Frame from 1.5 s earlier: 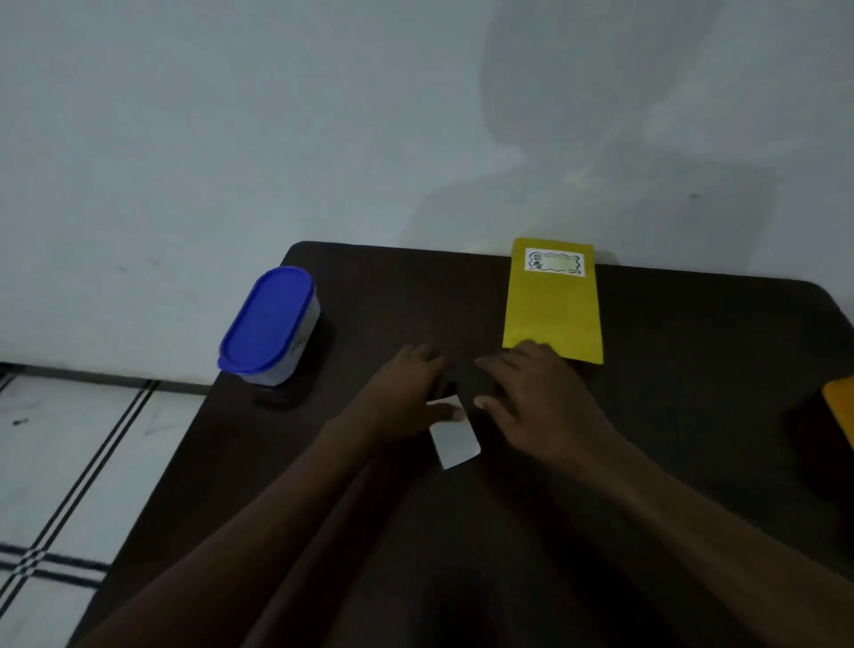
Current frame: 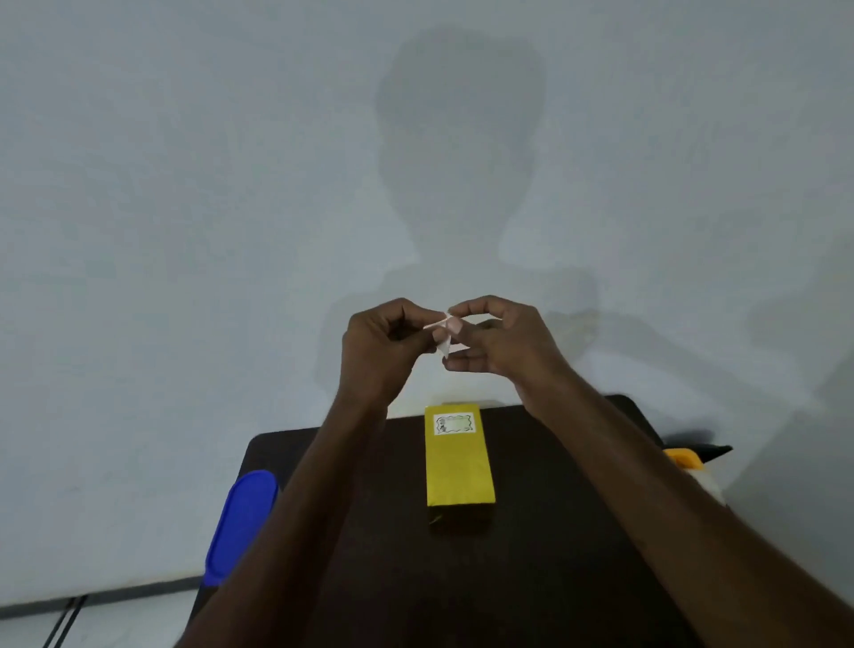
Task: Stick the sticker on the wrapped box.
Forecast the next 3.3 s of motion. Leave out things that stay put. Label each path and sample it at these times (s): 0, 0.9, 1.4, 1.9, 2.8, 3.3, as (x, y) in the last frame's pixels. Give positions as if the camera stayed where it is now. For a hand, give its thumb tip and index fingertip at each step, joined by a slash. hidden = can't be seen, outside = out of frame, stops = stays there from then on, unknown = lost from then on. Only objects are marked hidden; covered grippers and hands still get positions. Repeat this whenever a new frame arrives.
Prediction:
white sticker backing paper: (443, 333) outside outside outside outside (826, 419)
left hand: (444, 334)/(443, 326) outside outside outside outside (793, 428)/(766, 413)
right hand: (450, 327)/(452, 319) outside outside outside outside (825, 416)/(835, 421)

